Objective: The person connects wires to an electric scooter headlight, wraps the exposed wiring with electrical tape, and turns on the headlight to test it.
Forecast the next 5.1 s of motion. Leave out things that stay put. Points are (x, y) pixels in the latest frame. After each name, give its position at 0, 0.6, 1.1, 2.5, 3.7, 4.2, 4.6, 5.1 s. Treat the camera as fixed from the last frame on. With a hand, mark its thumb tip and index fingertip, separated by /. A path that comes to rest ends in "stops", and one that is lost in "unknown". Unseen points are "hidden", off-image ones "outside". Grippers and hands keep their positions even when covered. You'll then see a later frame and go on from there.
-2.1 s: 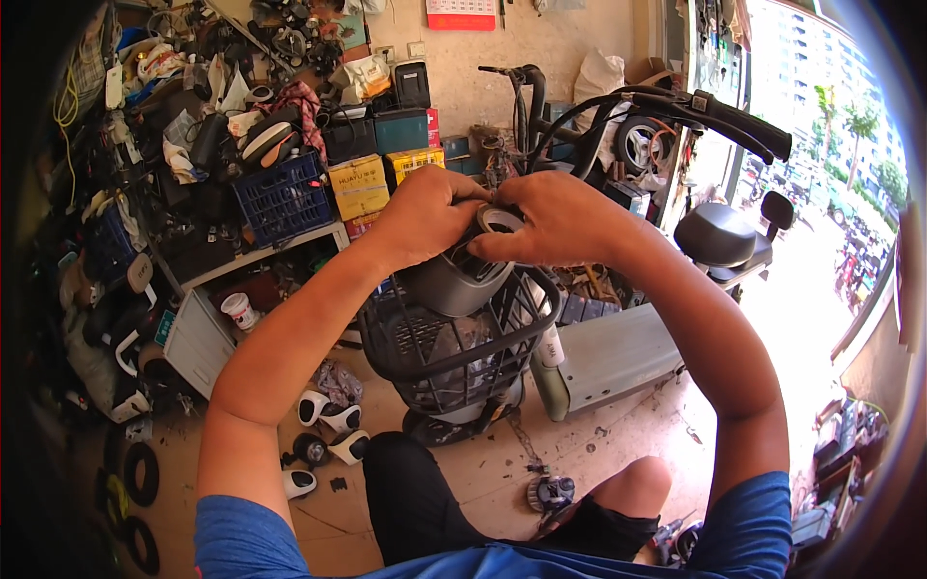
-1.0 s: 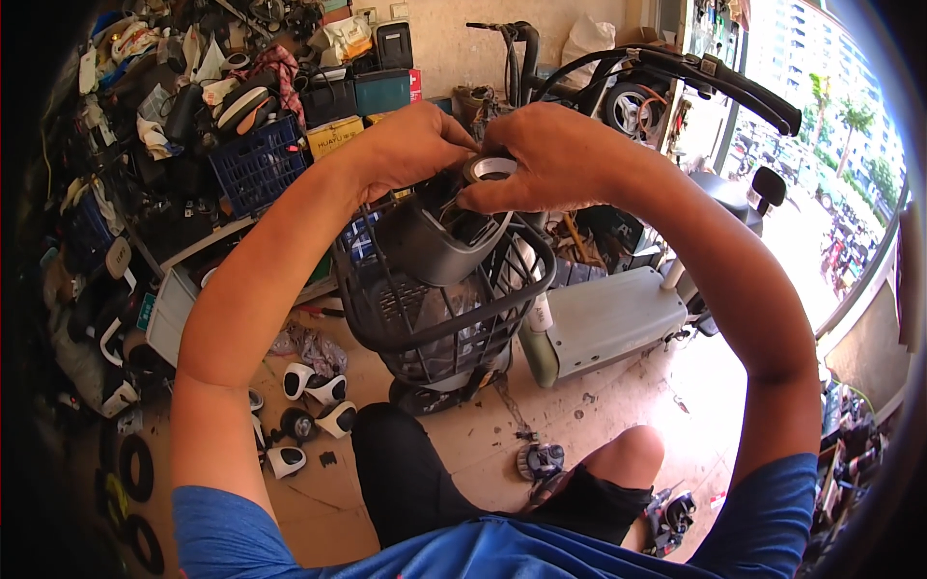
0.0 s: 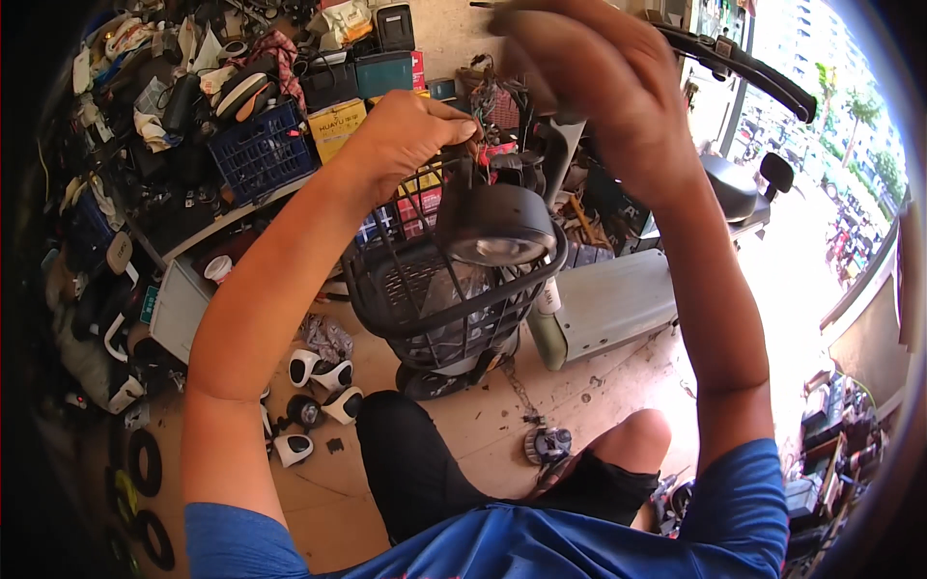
black round scooter headlight with wires: (492, 217) (514, 216) (522, 223) (394, 148) (391, 162) stops
roll of black electrical tape: (581, 259) (603, 302) (612, 306) stops
left hand: (479, 129)/(482, 129) (465, 131)/(475, 138) (485, 134)/(486, 139) (343, 160)/(411, 131) (434, 211)/(407, 156) (435, 207)/(400, 160) (431, 207)/(381, 154) (435, 208)/(379, 149)
right hand: (565, 44)/(521, 23) (597, 312)/(611, 289) (606, 251)/(637, 206) (506, 174)/(487, 194) (502, 170)/(484, 194) (496, 174)/(486, 176) (496, 192)/(507, 166) (498, 182)/(502, 175)

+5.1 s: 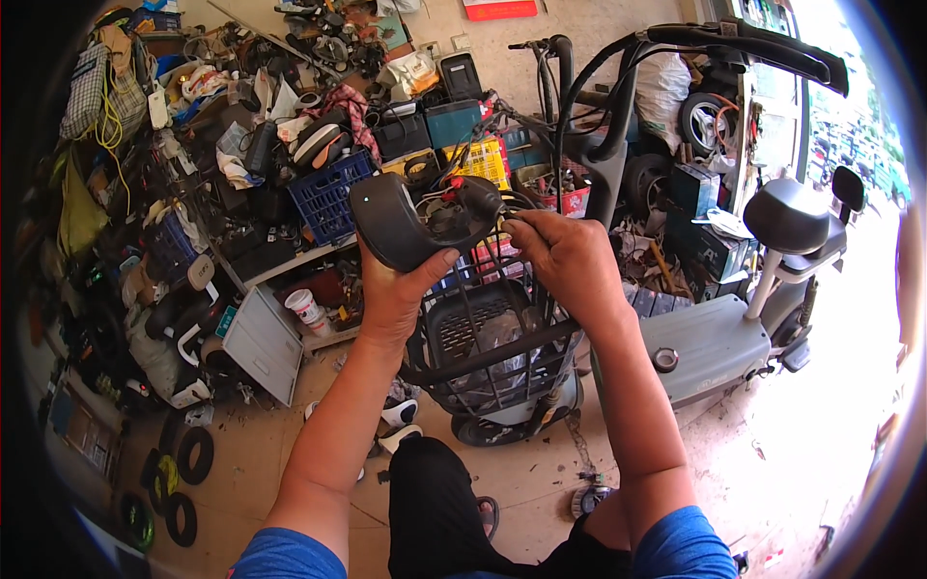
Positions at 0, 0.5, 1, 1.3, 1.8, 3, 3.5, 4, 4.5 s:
black round scooter headlight with wires: (413, 220) (412, 218) (411, 217) (416, 217) (422, 217) (442, 225) (431, 227) (422, 222) (431, 217)
left hand: (453, 256)/(404, 201) (453, 254)/(401, 199) (464, 261)/(378, 189) (466, 262)/(383, 189) (469, 281)/(378, 185) (489, 278)/(386, 188) (486, 277)/(388, 196) (474, 267)/(386, 189) (483, 267)/(391, 189)
right hand: (512, 228)/(521, 221) (516, 223)/(521, 218) (519, 229)/(522, 220) (520, 230)/(525, 221) (522, 231)/(525, 223) (533, 228)/(529, 238) (526, 240)/(528, 227) (733, 79)/(734, 67) (742, 110)/(732, 70)

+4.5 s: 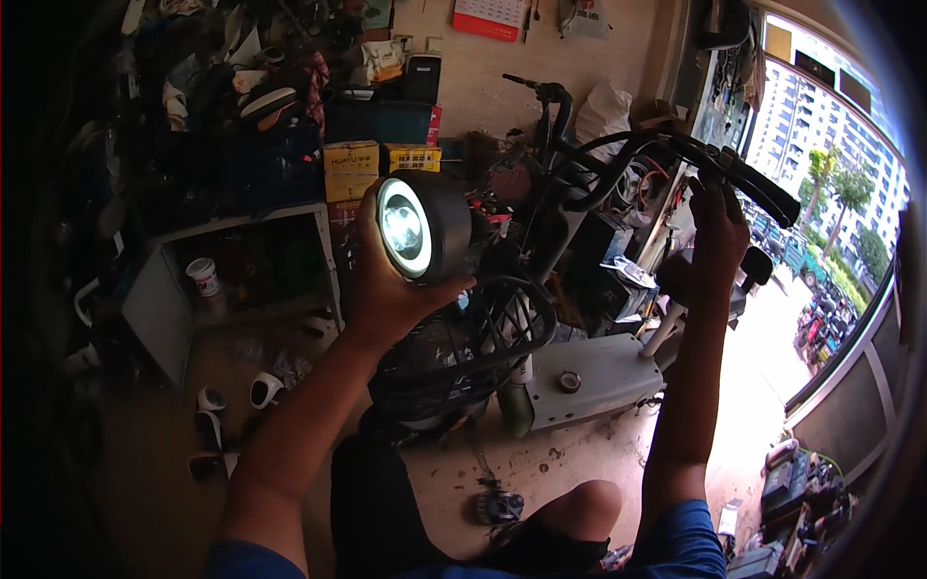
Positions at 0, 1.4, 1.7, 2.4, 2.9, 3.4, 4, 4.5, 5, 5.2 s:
black round scooter headlight with wires: (426, 227) (434, 229) (431, 228) (427, 226) (424, 224) (418, 224) (424, 223) (423, 223) (412, 211) (411, 208)
left hand: (468, 285)/(387, 187) (475, 289)/(399, 184) (472, 288)/(393, 184) (474, 281)/(390, 188) (471, 280)/(390, 188) (466, 282)/(386, 190) (469, 281)/(389, 189) (470, 282)/(390, 188) (451, 260)/(386, 188) (443, 250)/(388, 185)
right hand: (701, 205)/(705, 175) (716, 188)/(709, 176) (695, 197)/(689, 185) (502, 264)/(504, 252) (500, 265)/(504, 245) (691, 195)/(681, 181) (718, 191)/(707, 174) stops

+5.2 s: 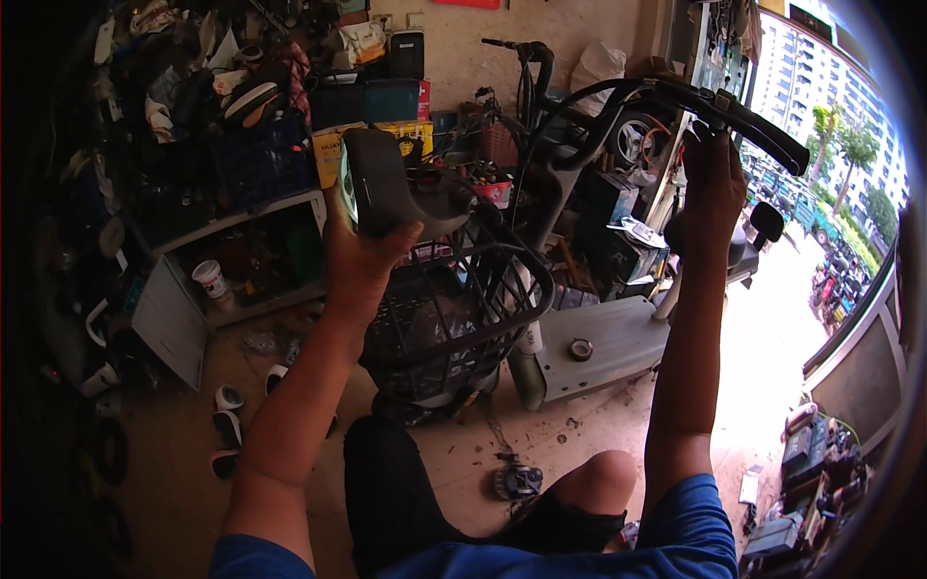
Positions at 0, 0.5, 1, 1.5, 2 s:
black round scooter headlight with wires: (385, 184) (372, 173) (410, 168) (421, 184) (423, 187)
left hand: (419, 223)/(362, 163) (334, 183)/(373, 170) (365, 142)/(428, 142) (367, 150)/(434, 155) (370, 151)/(441, 155)
right hand: (724, 139)/(707, 123) (563, 194)/(562, 181) (492, 155)/(489, 156) (453, 184)/(466, 160) (463, 209)/(474, 189)

